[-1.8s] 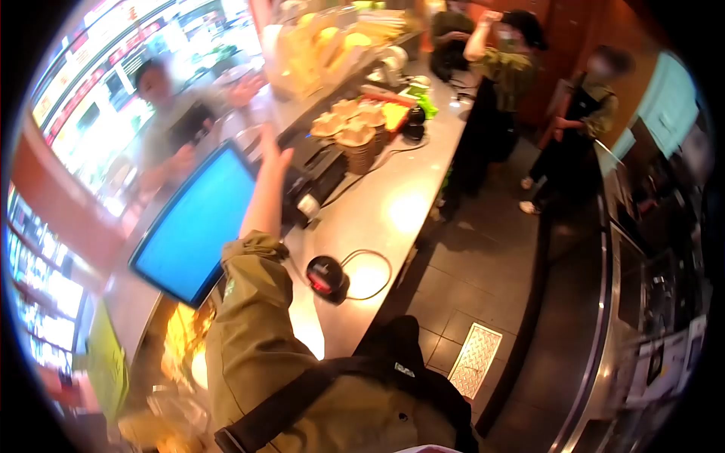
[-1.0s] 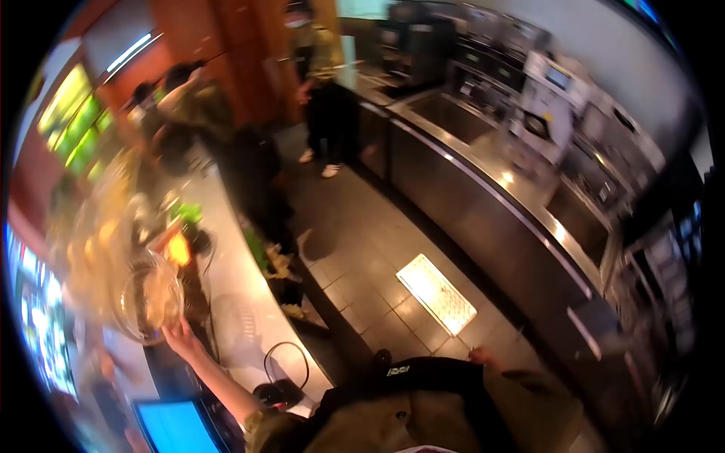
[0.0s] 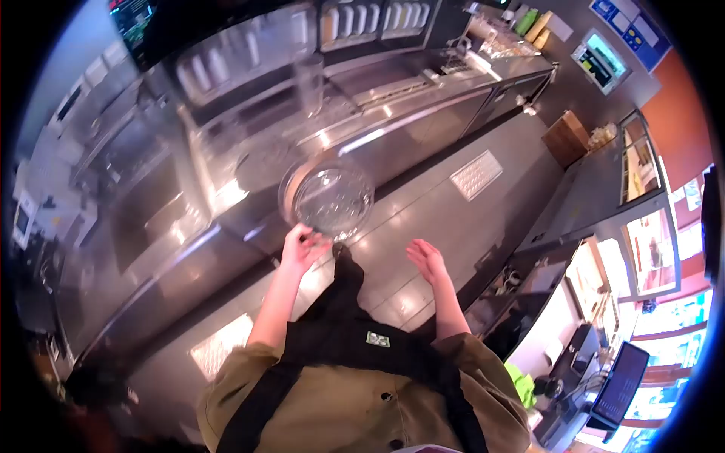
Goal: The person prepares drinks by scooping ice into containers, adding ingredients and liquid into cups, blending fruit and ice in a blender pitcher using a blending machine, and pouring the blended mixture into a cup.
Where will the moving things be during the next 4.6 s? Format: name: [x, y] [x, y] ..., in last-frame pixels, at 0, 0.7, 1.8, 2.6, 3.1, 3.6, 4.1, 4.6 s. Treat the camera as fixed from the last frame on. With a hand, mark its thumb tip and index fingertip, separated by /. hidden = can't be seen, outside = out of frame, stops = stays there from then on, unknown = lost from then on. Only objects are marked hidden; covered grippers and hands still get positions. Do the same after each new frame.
clear round plastic bowl: [327, 197] hidden [383, 131] [372, 103] [364, 92] [366, 108] stops
metal ice scoop: hidden hidden [385, 92] [361, 80] [373, 57] [364, 108] [362, 67] [387, 79]
left hand: [306, 230]/[309, 231] [339, 144]/[339, 155] [411, 137]/[403, 150] [393, 109]/[385, 129] [382, 98]/[374, 118] [388, 116]/[378, 133] stops
right hand: [421, 242]/[413, 241] [394, 89]/[394, 95] [407, 90]/[404, 93] [377, 78]/[378, 81] [388, 49]/[387, 48] [373, 107]/[374, 107] [381, 65]/[385, 65] [398, 76]/[398, 74]

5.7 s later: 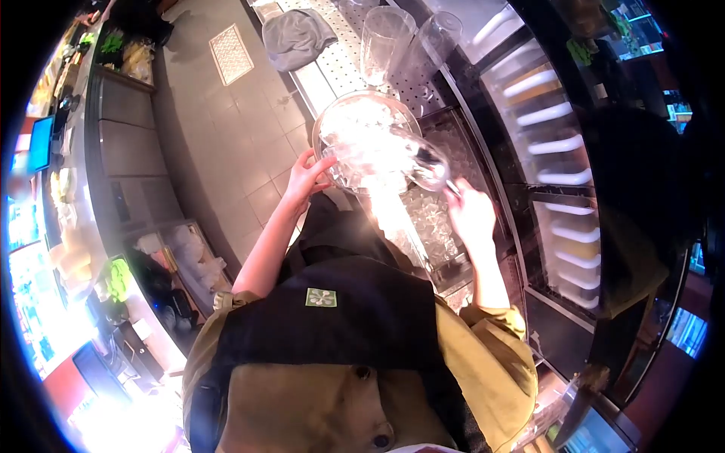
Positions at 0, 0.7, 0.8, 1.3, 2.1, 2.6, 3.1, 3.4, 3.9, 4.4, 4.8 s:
clear round plastic bowl: [366, 142] [350, 151] [348, 150] [359, 148] [354, 150] [367, 144] stops
metal ice scoop: [421, 162] [424, 210] [431, 209] [415, 152] [426, 181] [441, 146] [452, 207] [434, 176] [442, 146] [467, 199] [437, 167]
left hand: [331, 159]/[318, 151] [307, 163]/[309, 161] [307, 164]/[309, 161] [321, 163]/[319, 157] [313, 165]/[315, 162] [332, 161]/[324, 155] [323, 161]/[324, 160] [323, 161]/[323, 160] [325, 161]/[325, 160] [327, 159]/[327, 161] [324, 161]/[330, 165]
right hand: [448, 192]/[457, 193] [440, 232]/[439, 229] [448, 233]/[447, 231] [455, 183]/[464, 182] [434, 194]/[436, 199] [457, 184]/[461, 187] [460, 228]/[464, 230] [431, 195]/[433, 196] [457, 185]/[461, 192] [468, 216]/[474, 221] [432, 183]/[433, 188]

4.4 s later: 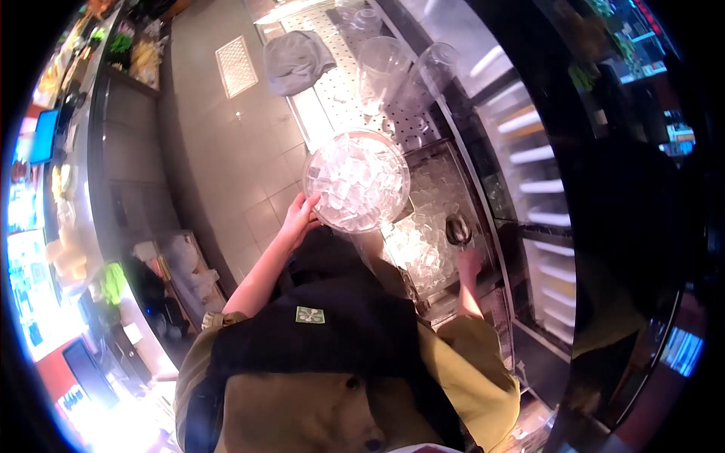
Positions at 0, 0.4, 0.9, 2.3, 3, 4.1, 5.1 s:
clear round plastic bowl: [357, 181] [356, 181] [357, 181] [106, 219] [37, 205] hidden hidden
metal ice scoop: [458, 231] [430, 197] [449, 185] hidden hidden hidden hidden
left hand: [318, 191]/[319, 191] [314, 193]/[321, 195] [316, 202]/[321, 195] [103, 252]/[111, 243] [38, 217]/[42, 214] [48, 150]/[48, 149] [124, 157]/[123, 160]
right hand: [458, 248]/[464, 253] [424, 213]/[425, 218] [453, 224]/[458, 233] [399, 252]/[406, 249] [189, 128]/[191, 131] [155, 128]/[160, 132] [193, 218]/[192, 222]

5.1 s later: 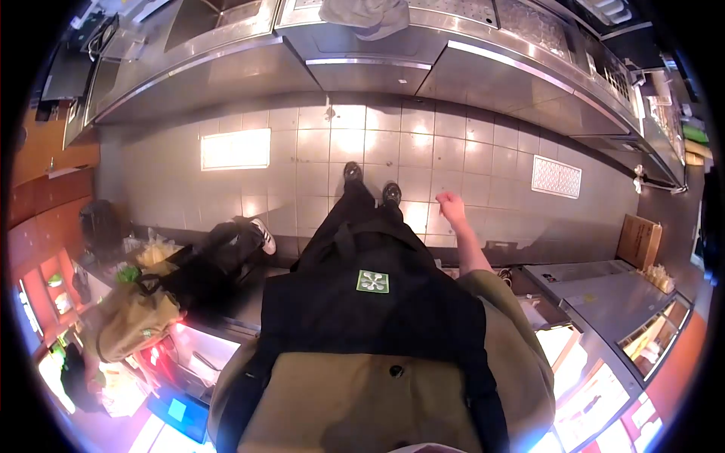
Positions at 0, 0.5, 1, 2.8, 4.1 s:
left hand: [286, 287]/[286, 291] [305, 109]/[307, 109] [343, 145]/[340, 147] [647, 199]/[645, 196] [679, 195]/[676, 193]
right hand: [438, 198]/[438, 205] [449, 212]/[447, 218] [451, 234]/[448, 239] [662, 264]/[660, 265] [686, 190]/[685, 189]

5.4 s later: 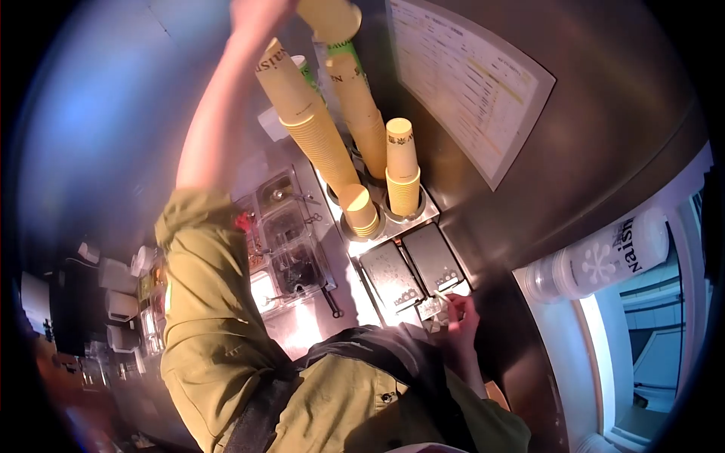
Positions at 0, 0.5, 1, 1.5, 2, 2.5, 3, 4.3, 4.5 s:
white and green order label: [434, 306] [382, 270] [432, 306] [455, 301] [435, 301] [375, 275] [277, 310] [393, 280] [396, 282]
tall yellow paper cup: [326, 16] [297, 174] [334, 44] [267, 82] [225, 114] [248, 186] [280, 255] [296, 141] [298, 139]
left hand: outside [269, 252]/[286, 227] [311, 65]/[286, 34] outside [202, 92]/[180, 98] [229, 227]/[240, 219] [279, 318]/[259, 290] [281, 126]/[270, 116] [215, 89]/[212, 90]
right hand: [449, 304]/[452, 305] [392, 259]/[401, 245] [444, 297]/[449, 293] [467, 289]/[470, 287] [441, 290]/[442, 289] [378, 273]/[387, 254] [277, 309]/[275, 286] [398, 271]/[399, 269] [399, 271]/[401, 269]

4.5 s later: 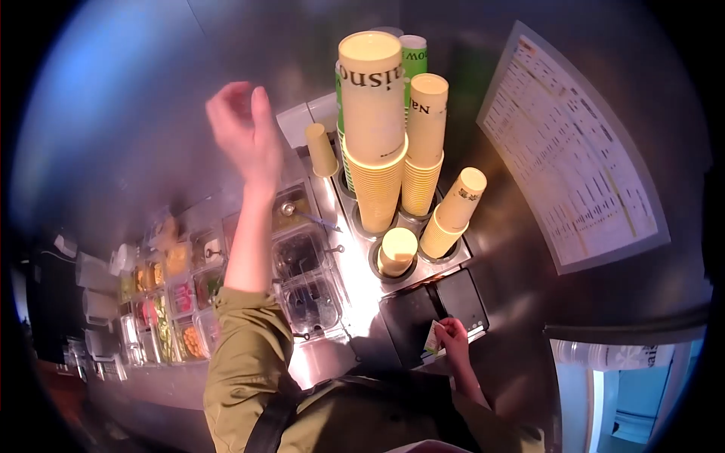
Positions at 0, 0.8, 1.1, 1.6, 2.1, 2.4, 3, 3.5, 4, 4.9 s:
white and green order label: [434, 337] [473, 384] [476, 371] outside outside outside [232, 409] [226, 353] [222, 377] [257, 358]
tall yellow paper cup: [427, 119] [450, 81] [113, 331] [257, 407] [219, 447] [235, 449] [219, 379] [216, 324] [217, 359] [255, 322]
clear rectangular plastic lid: [308, 281] [308, 281] [308, 281] [308, 281] [308, 281] [308, 281] [306, 284] [292, 273] [237, 201] [224, 221]
left hand: [258, 88]/[250, 88] [484, 32]/[429, 20] [82, 402]/[58, 280] [271, 452]/[275, 432] outside outside/[232, 452] [225, 399]/[217, 382] [207, 336]/[221, 329] [195, 366]/[214, 355] [258, 344]/[246, 324]
right hand: [438, 327]/[440, 324] [481, 374]/[485, 370] [482, 364]/[492, 350] outside/[277, 436] outside outside/[234, 452] [334, 291]/[348, 289] [347, 271]/[347, 270] [235, 213]/[235, 211] [344, 338]/[348, 338]

